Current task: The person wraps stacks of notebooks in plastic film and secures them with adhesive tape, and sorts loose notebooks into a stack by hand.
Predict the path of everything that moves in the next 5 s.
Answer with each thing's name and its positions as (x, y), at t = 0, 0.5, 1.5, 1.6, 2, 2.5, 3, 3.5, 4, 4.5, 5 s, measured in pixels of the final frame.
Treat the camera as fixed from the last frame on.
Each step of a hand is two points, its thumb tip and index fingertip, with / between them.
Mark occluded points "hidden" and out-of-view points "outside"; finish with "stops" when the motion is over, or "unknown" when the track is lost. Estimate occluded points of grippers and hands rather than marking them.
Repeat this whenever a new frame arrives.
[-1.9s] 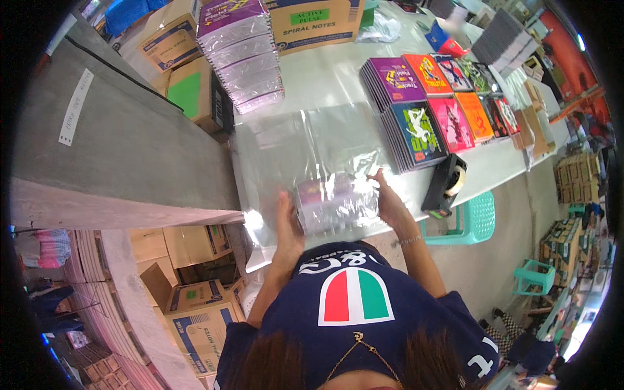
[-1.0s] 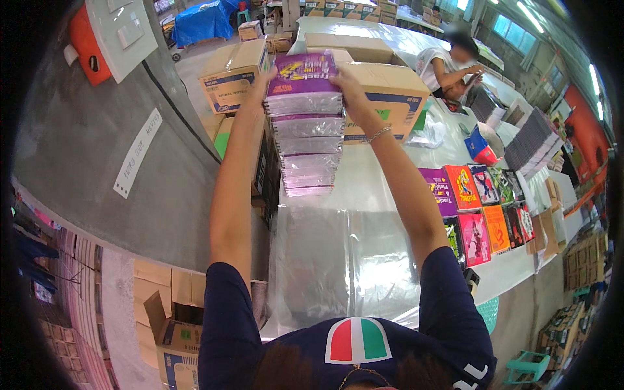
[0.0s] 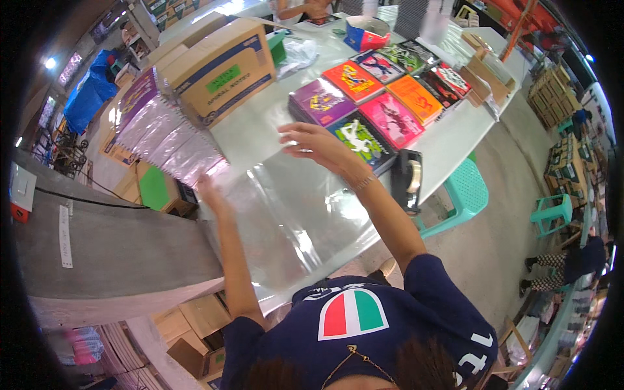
purple Track & Field notebook: (323, 101) (323, 100) (443, 103) (458, 124) (452, 118) (452, 118) (452, 118) (452, 118) (452, 118) (452, 118) hidden
red-orange volleyball notebook: (353, 81) (353, 81) (353, 81) (353, 81) (353, 81) (343, 85) (428, 78) (449, 149) stops
navy and white notebook: (378, 66) (378, 66) (378, 66) (378, 66) (378, 66) (379, 62) (474, 99) (455, 125) (455, 125) (455, 125) hidden
green soccer notebook: (402, 58) (402, 58) (402, 58) (402, 58) (402, 58) (402, 58) (402, 58) (402, 58) (397, 66) (433, 68) (448, 142)
black notebook with white lettering: (421, 52) (421, 52) (421, 52) (421, 52) (421, 52) (421, 52) (421, 52) (421, 52) (419, 53) (469, 104) (459, 132)
left hand: (206, 175)/(199, 169) (331, 105)/(322, 100) (419, 124)/(407, 118) (440, 143)/(429, 139) (384, 76)/(368, 68) (357, 72)/(342, 71) (435, 89)/(419, 80) (442, 142)/(448, 139) (406, 57)/(407, 55) (419, 46)/(400, 41) (446, 97)/(443, 82)
right hand: (291, 134)/(281, 132) (487, 220)/(483, 212) (475, 133)/(471, 131) (470, 120)/(466, 118) (391, 63)/(389, 59) (373, 45)/(374, 35) (474, 84)/(471, 74) (446, 69)/(444, 64) (432, 57)/(434, 54) (485, 112)/(479, 105) (460, 92)/(468, 87)

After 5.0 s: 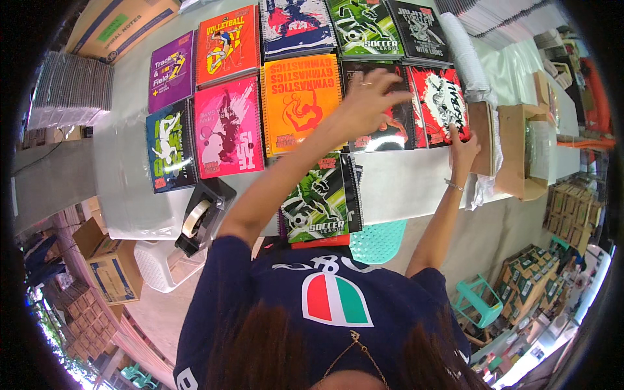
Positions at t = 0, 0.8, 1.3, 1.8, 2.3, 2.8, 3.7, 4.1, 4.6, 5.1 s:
red and white baseball notebook: (439, 105) (341, 197) (311, 251) (311, 251) hidden hidden hidden hidden hidden hidden
black Savage basketball notebook: (378, 112) (362, 82) (291, 224) (291, 224) hidden hidden hidden hidden hidden hidden
orange gymnastics notebook: (301, 102) (301, 102) (307, 98) (344, 187) (316, 270) (316, 270) hidden hidden hidden hidden
pink tennis notebook: (229, 128) (229, 128) (233, 121) (218, 80) (313, 200) (313, 200) (293, 227) (290, 257) (195, 302) hidden
dark blue badminton notebook: (171, 147) (171, 147) (171, 147) (171, 147) (166, 147) (193, 199) (319, 194) (310, 222) (197, 286) (115, 219)
left hand: (390, 126)/(405, 98) (330, 27)/outside (268, 125)/(232, 109) (222, 124)/(210, 96) (198, 142)/(177, 126) (185, 180)/(200, 152) (301, 189)/(289, 176) (298, 225)/(289, 196) (191, 287)/(179, 245) (117, 227)/(106, 202)
right hand: (452, 129)/(474, 132) (387, 219)/(392, 205) (325, 77)/(345, 57) (393, 143)/(398, 112) (352, 205)/(358, 188) (367, 213)/(374, 199) (349, 193)/(355, 184) (336, 227)/(350, 209) (232, 294)/(258, 262) (137, 219)/(133, 186)

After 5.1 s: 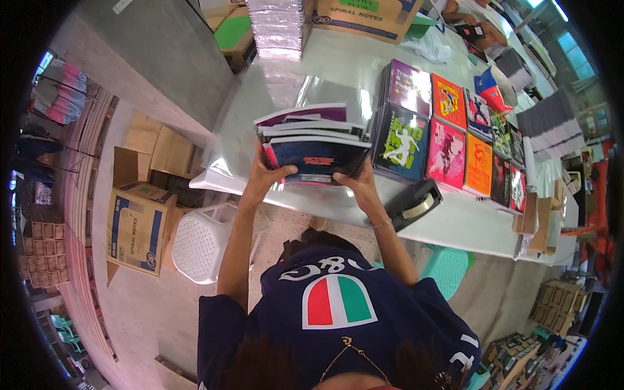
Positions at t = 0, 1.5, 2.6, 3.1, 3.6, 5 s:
dark blue badminton notebook: (317, 159) (283, 144) (283, 152) (282, 135) (292, 124) (292, 122)
left hand: (298, 170)/(277, 135) (265, 142)/(264, 111) (260, 152)/(259, 120) (262, 136)/(262, 115) (278, 122)/(280, 124) (241, 136)/(229, 124)
right hand: (334, 178)/(349, 144) (304, 157)/(313, 145) (304, 163)/(310, 151) (302, 152)/(319, 137) (314, 130)/(312, 131) (336, 174)/(353, 164)

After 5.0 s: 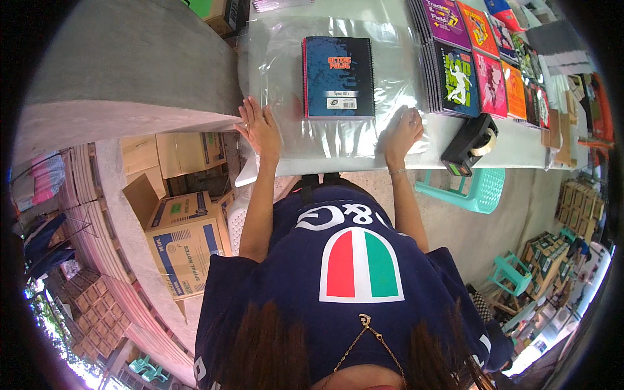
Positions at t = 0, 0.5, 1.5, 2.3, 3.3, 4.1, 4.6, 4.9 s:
left hand: (272, 107)/(250, 98) (262, 113)/(256, 102) (256, 137)/(260, 143) (289, 124)/(289, 110) (303, 120)/(292, 102) (236, 122)/(239, 113) (252, 106)/(247, 97) (256, 81)/(255, 76)
right hand: (392, 118)/(408, 106) (397, 123)/(403, 114) (413, 136)/(416, 126) (379, 127)/(382, 118) (369, 126)/(369, 114) (425, 126)/(428, 115) (409, 127)/(423, 111) (401, 123)/(416, 111)

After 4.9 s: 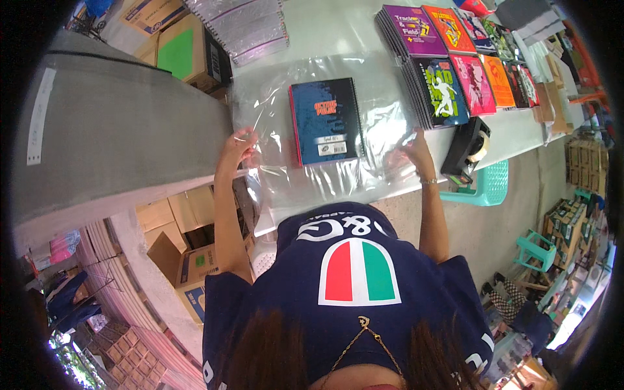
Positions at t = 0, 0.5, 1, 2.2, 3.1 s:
left hand: (254, 136)/(252, 129) (253, 118)/(256, 108) (252, 119)/(261, 114) (300, 104)/(300, 111) (327, 112)/(325, 118)
right hand: (398, 146)/(409, 130) (400, 130)/(407, 115) (398, 124)/(404, 111) (356, 105)/(358, 111) (336, 110)/(339, 118)

